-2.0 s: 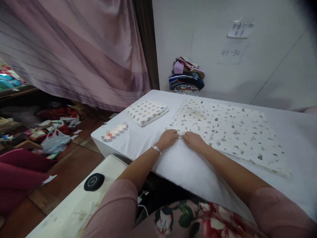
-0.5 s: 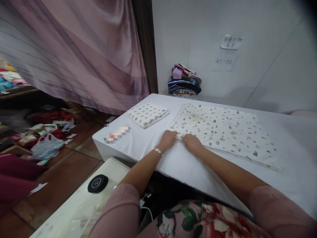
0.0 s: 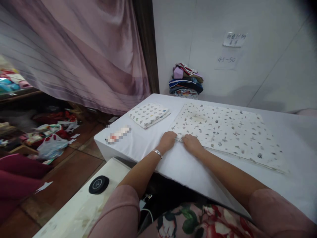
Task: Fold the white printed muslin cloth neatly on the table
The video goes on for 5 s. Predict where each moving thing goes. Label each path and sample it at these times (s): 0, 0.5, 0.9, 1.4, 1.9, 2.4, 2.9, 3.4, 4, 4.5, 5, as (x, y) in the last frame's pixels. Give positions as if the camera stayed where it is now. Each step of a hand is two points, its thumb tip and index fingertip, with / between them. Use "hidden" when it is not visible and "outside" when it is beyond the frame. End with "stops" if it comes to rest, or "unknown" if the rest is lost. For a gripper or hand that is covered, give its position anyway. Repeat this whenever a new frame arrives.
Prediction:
white muslin cloth with small mixed prints: (226, 130) (225, 129) (226, 129) (227, 130) (227, 131) (227, 130) (225, 129) (225, 129) (223, 128) (221, 129) (216, 125)
left hand: (173, 139)/(177, 137) (167, 136)/(171, 136) (162, 136)/(165, 131) (165, 137)/(166, 135) (164, 135)/(165, 133) (169, 136)/(169, 136) (170, 136)/(171, 137) (168, 136)/(171, 137) (172, 136)/(173, 137) (171, 138)/(171, 140) (169, 136)/(170, 137)
right hand: (185, 142)/(183, 141) (182, 140)/(182, 141) (183, 141)/(183, 142) (182, 141)/(182, 141) (181, 141)/(178, 139) (181, 141)/(178, 139) (178, 139)/(177, 140) (180, 137)/(178, 137) (177, 140)/(177, 139) (179, 140)/(177, 139) (176, 139)/(175, 139)

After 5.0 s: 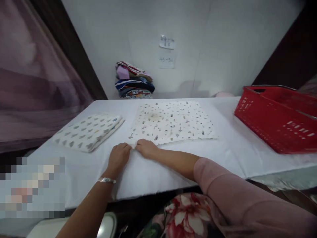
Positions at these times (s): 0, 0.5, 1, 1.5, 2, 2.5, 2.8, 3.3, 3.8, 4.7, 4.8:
left hand: (129, 150)/(131, 151) (147, 150)/(150, 146) (164, 144)/(166, 141) (164, 144)/(167, 141) (164, 145)/(167, 142) (215, 136)/(215, 134) (219, 134)/(219, 134) (218, 133)/(219, 135) (217, 133)/(219, 136) (217, 130)/(217, 130) (218, 132)/(217, 132)
right hand: (138, 150)/(137, 151) (183, 139)/(178, 139) (216, 135)/(220, 138) (213, 133)/(217, 134) (217, 134)/(222, 133) (219, 130)/(223, 130) (224, 127)/(221, 127) (224, 129)/(221, 127) (223, 131)/(221, 127) stops

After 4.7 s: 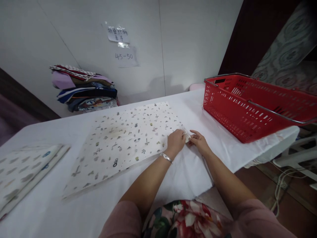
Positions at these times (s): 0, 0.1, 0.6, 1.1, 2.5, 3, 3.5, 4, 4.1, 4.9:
white muslin cloth with small mixed prints: (133, 136) (133, 135) (134, 136) (134, 136) (138, 135) (133, 136) (137, 136) (143, 134) stops
left hand: (184, 136)/(185, 136) (186, 138)/(186, 137) (188, 140)/(188, 140) (187, 140)/(187, 139) (163, 153)/(164, 151) (145, 153)/(148, 151) (142, 153)/(144, 150) (137, 153)/(135, 148) (136, 154)/(134, 147) (120, 156)/(117, 148)
right hand: (189, 139)/(190, 131) (189, 138)/(190, 131) (192, 134)/(191, 131) (194, 132)/(191, 130) (190, 139)/(190, 133) (177, 142)/(173, 143) (164, 143)/(162, 144) (157, 144)/(156, 141) (156, 143)/(154, 140) (139, 149)/(139, 141)

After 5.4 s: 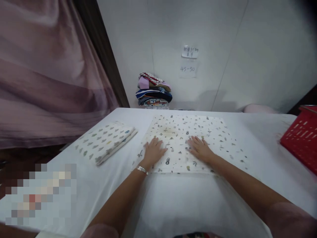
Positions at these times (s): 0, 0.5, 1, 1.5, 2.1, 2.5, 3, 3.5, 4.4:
left hand: (165, 149)/(161, 142) (159, 138)/(154, 133) (157, 138)/(152, 133) (157, 139)/(153, 133) (156, 139)/(152, 133) (156, 138)/(152, 133) (154, 139)/(153, 135) (157, 138)/(153, 133) unknown
right hand: (189, 150)/(188, 141) (190, 136)/(191, 130) (181, 124)/(182, 123) (172, 124)/(173, 120) (176, 122)/(177, 119) (199, 122)/(201, 120) (210, 122)/(213, 121) (198, 136)/(197, 130) (210, 164)/(207, 156)

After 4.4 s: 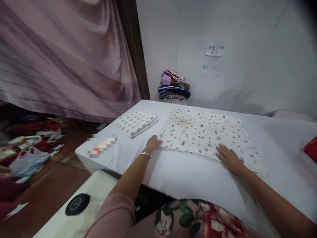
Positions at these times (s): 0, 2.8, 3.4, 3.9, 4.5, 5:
white muslin cloth with small mixed prints: (206, 132) hidden (201, 147) stops

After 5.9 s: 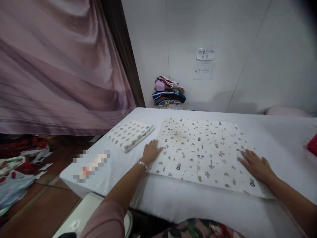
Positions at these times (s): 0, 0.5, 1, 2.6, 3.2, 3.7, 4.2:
white muslin cloth with small mixed prints: (201, 149) (200, 148) (200, 148) (199, 149) (200, 151) (207, 153) (207, 152)
left hand: (162, 147)/(158, 140) (152, 161)/(147, 155) (154, 160)/(147, 155) (155, 160)/(147, 156) (152, 160)/(146, 156) (149, 164)/(146, 158) (149, 164)/(144, 159)
right hand: (242, 160)/(241, 153) (247, 166)/(246, 159) (274, 183)/(271, 175) (282, 194)/(294, 204) (284, 196)/(297, 209) unknown

